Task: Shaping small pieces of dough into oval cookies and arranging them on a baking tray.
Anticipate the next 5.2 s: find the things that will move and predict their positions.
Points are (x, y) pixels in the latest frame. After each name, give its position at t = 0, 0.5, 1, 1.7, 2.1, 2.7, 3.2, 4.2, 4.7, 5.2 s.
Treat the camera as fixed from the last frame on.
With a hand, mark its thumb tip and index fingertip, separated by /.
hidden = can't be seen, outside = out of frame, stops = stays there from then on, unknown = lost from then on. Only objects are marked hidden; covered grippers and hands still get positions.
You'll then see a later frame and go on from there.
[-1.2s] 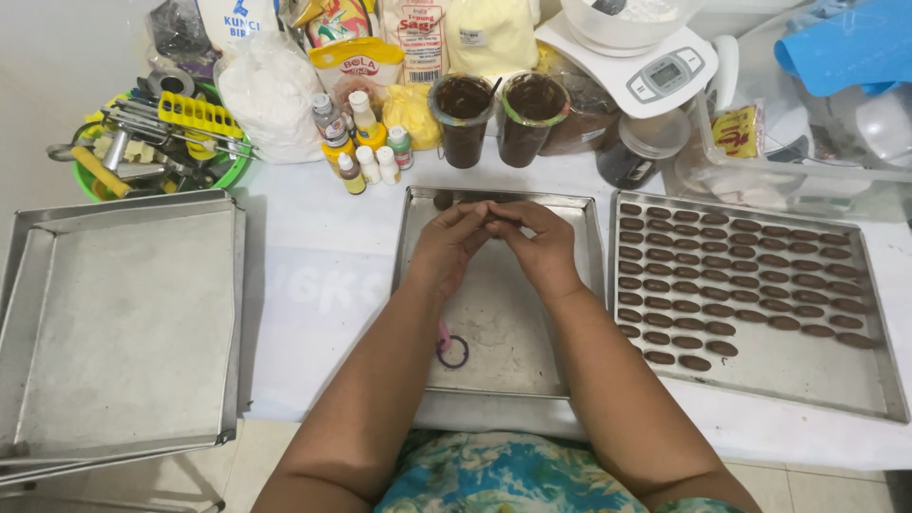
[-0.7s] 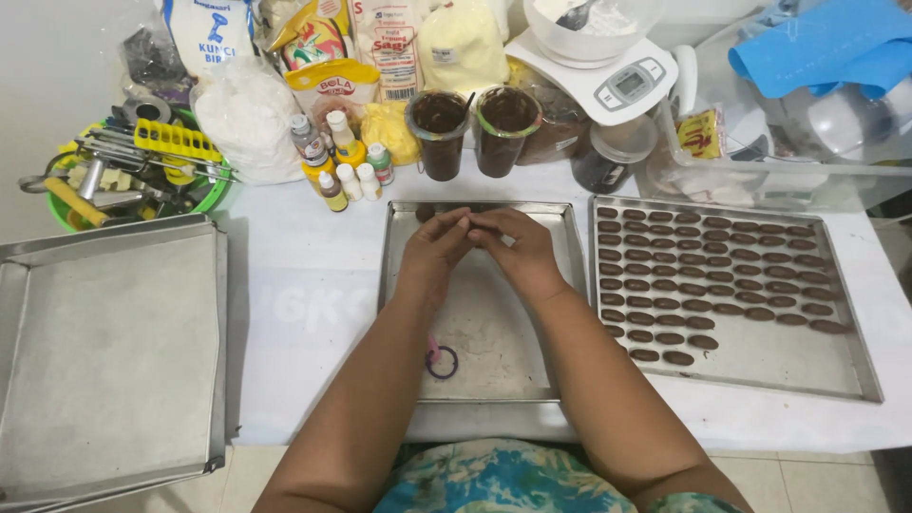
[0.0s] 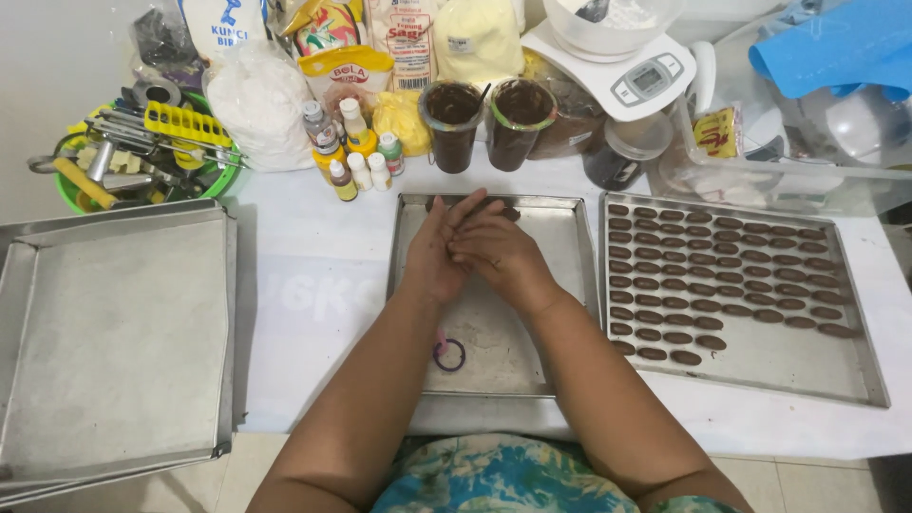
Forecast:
left hand: (437, 198)/(482, 189) (454, 243)/(449, 208) (468, 198)/(530, 180) (455, 206)/(518, 186) (458, 219)/(517, 202) (437, 201)/(510, 186) (433, 202)/(498, 179) (478, 243)/(539, 221) (477, 240)/(532, 226) (453, 223)/(519, 210)
right hand: (455, 251)/(452, 245) (446, 270)/(429, 203) (453, 277)/(438, 197) (447, 315)/(422, 226) (435, 342)/(408, 251) (461, 278)/(456, 196) (449, 304)/(441, 218) (442, 329)/(416, 243) (447, 312)/(424, 236) (516, 234)/(489, 168)

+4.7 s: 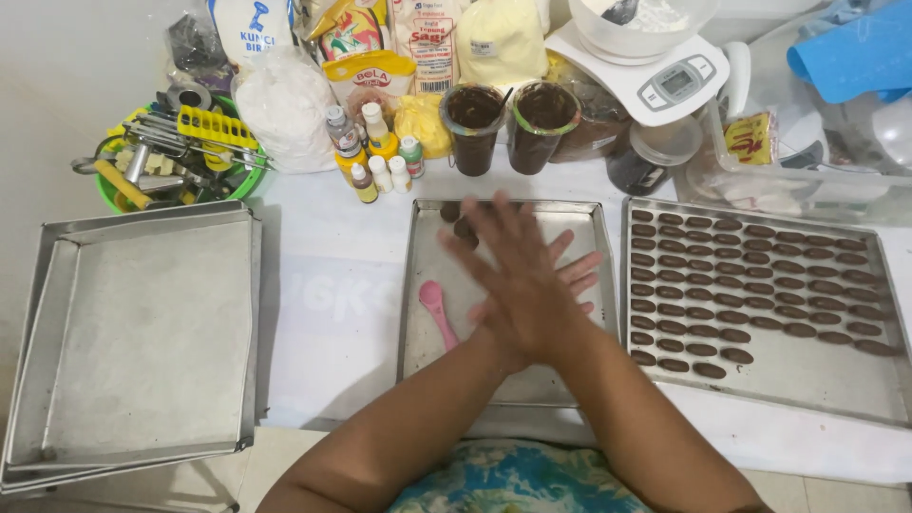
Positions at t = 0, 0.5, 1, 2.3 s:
small piece of brown chocolate dough: hidden (519, 297) hidden (492, 293)
left hand: (496, 243)/(552, 229) (472, 226)/(540, 214) (470, 231)/(539, 207) (437, 215)/(503, 183)
right hand: (464, 318)/(443, 241) (536, 240)/(510, 172) (504, 246)/(506, 180) (520, 265)/(510, 220)

